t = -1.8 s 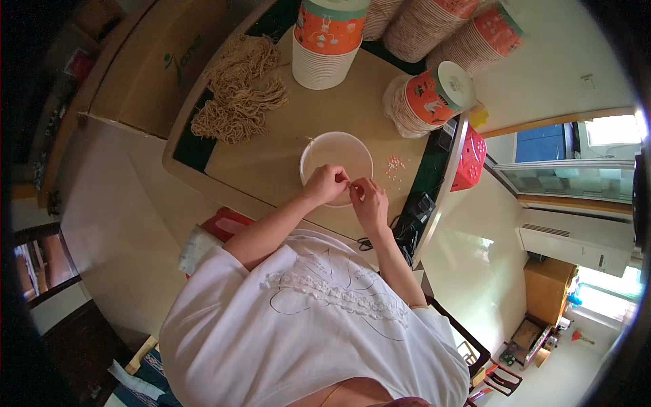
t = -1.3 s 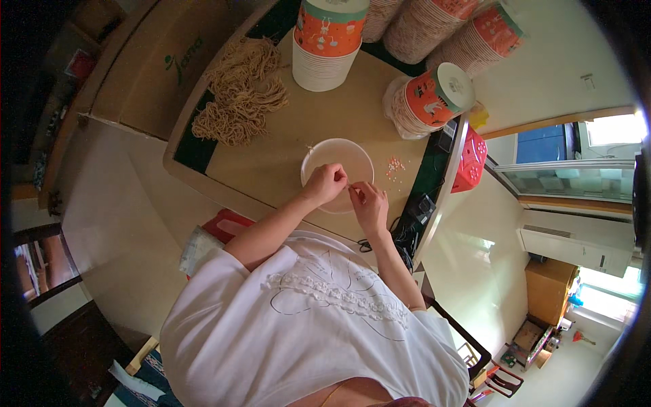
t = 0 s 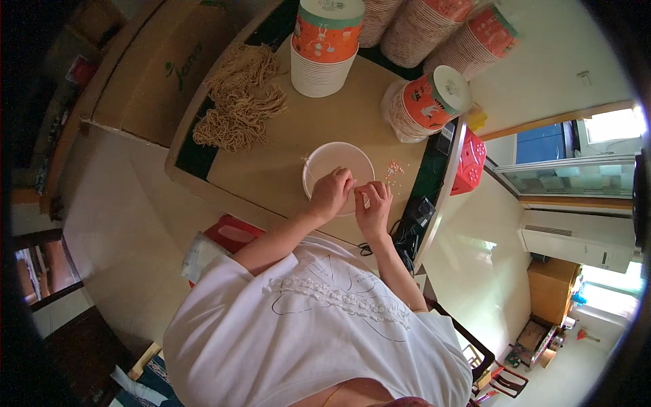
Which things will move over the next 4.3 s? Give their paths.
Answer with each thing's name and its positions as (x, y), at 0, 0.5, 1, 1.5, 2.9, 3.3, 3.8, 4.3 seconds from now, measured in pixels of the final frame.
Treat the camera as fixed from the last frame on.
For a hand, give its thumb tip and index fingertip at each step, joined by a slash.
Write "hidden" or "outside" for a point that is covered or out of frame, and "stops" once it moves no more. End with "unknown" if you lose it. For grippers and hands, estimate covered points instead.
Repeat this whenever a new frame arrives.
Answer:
orange and teal paper bucket: (338, 176) (336, 200) (319, 211) (395, 115) (440, 99) stops
orange and teal paper bucket: (329, 27) (329, 27) (329, 27) (329, 27) (329, 27) (329, 27) (331, 15) (341, 120)
piece of tan twine: (355, 186) (360, 202) (354, 208) (428, 140) hidden hidden hidden hidden
left hand: (354, 183)/(348, 181) (352, 205)/(346, 204) (351, 221)/(346, 223) (414, 140)/(413, 142) (381, 153)/(391, 144) (273, 74)/(275, 78) (293, 42)/(297, 45) (301, 88)/(315, 96)
right hand: (357, 193)/(359, 191) (367, 202)/(370, 200) (360, 198)/(359, 197) (440, 139)/(443, 135) (454, 98)/(454, 88) (393, 62)/(392, 57) (363, 47)/(357, 51) (385, 99)/(371, 94)

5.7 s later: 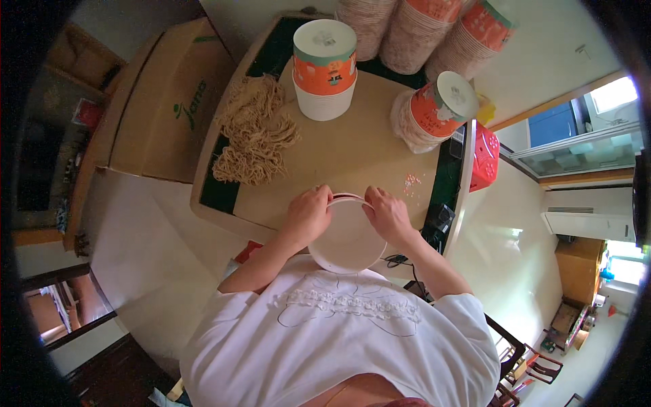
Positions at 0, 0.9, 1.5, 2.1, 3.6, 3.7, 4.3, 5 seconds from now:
orange and teal paper bucket: (347, 230) (335, 222) (319, 211) stops
orange and teal paper bucket: (347, 233) (369, 149) (344, 143) stops
orange and teal paper bucket: (347, 236) (374, 146) (416, 180) (386, 203) stops
piece of tan twine: hidden hidden hidden hidden (437, 234) (434, 240) (410, 249) (401, 241)
left hand: (328, 208)/(328, 200) (316, 195)/(316, 185) (280, 177)/(277, 173) (276, 148)/(272, 147) (412, 249)/(417, 243) (421, 243)/(431, 232) (406, 249)/(401, 252) (394, 226)/(396, 221)
right hand: (367, 207)/(370, 200) (400, 150)/(403, 143) (452, 191)/(462, 160) (422, 214)/(433, 193) (440, 239)/(433, 241) (440, 245)/(433, 247) (413, 254)/(414, 250) (407, 228)/(405, 228)

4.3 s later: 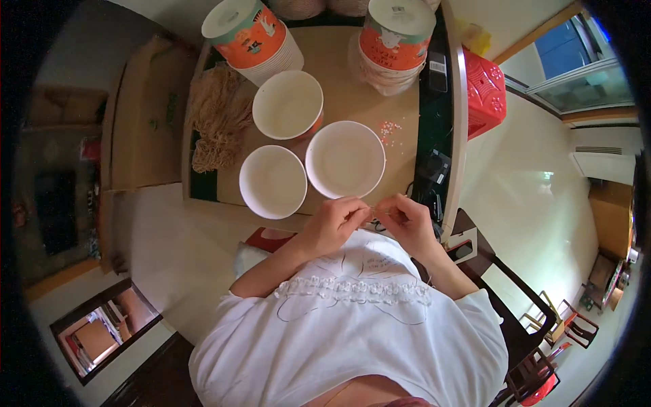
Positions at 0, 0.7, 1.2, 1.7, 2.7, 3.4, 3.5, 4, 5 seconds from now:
piece of tan twine: (373, 211) (380, 201) (372, 169) (371, 173) (359, 199) (376, 175) (376, 174) (375, 169) (372, 166)
left hand: (366, 212)/(361, 216) (364, 184)/(366, 178) (358, 180)/(362, 169) (361, 180)/(365, 172) (359, 160)/(362, 164) (375, 179)/(379, 173) (375, 179)/(380, 173) (374, 187)/(368, 182) (375, 172)/(373, 169)
right hand: (379, 216)/(380, 212) (385, 183)/(383, 184) (374, 173)/(376, 171) (373, 175)/(377, 171) (360, 216)/(358, 209) (377, 153)/(378, 152) (377, 153)/(378, 152) (379, 156)/(378, 157) (379, 167)/(378, 164)

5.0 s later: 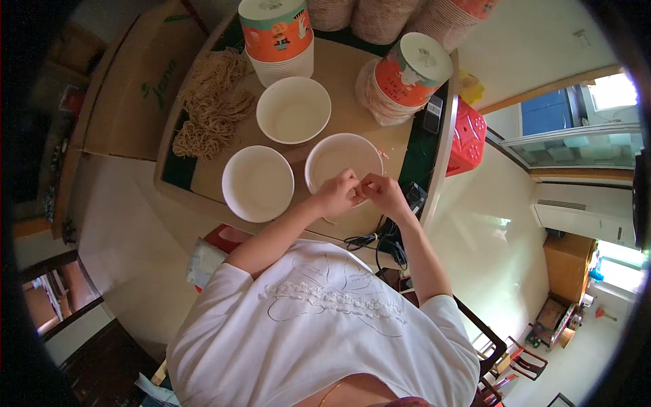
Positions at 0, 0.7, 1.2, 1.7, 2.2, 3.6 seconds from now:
left hand: (361, 195)/(359, 191) (357, 178)/(355, 183) (353, 182)/(355, 181) stops

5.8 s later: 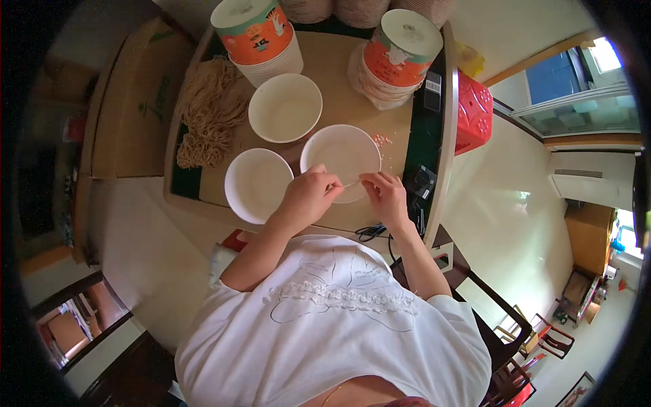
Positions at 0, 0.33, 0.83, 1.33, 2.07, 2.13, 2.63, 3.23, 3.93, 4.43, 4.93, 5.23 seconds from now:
orange and teal paper bucket: (341, 163) (336, 163) (338, 168) (349, 187) (348, 192) (348, 192) (350, 192) (348, 193) (351, 195) (359, 191) (350, 193) (349, 194)
piece of tan twine: (351, 184) (359, 195) (361, 212) (329, 202) (351, 237) (349, 236) (343, 228) (351, 212) (369, 183) (360, 182) stops
left hand: (339, 189)/(333, 186) (352, 199)/(348, 197) (359, 227)/(357, 227) (320, 189)/(320, 185) (349, 247)/(350, 243) (350, 253)/(352, 249) (364, 191)/(365, 183) (362, 173)/(358, 181) (346, 161)/(346, 154) (347, 179)/(355, 174) (353, 183)/(359, 179) unknown
right hand: (365, 184)/(364, 180) (363, 193)/(363, 188) (364, 207)/(364, 203) (343, 229)/(345, 227) (389, 183)/(379, 192) (387, 177)/(376, 186) (367, 199)/(365, 194) (368, 181)/(370, 181) (372, 148)/(371, 147) (369, 186)/(371, 180) (369, 190)/(371, 183) (372, 190)/(373, 184)

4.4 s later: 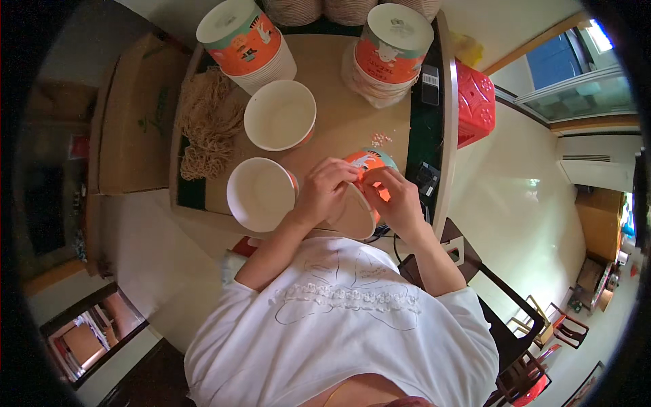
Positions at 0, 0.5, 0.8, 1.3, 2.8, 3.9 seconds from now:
orange and teal paper bucket: (358, 194) (349, 196) (349, 197) (352, 196) (339, 194) (343, 173)
right hand: (368, 189)/(369, 183) (369, 192)/(370, 185) (372, 192)/(372, 186) (373, 197)/(375, 190) (371, 184)/(372, 180) (376, 171)/(372, 166)

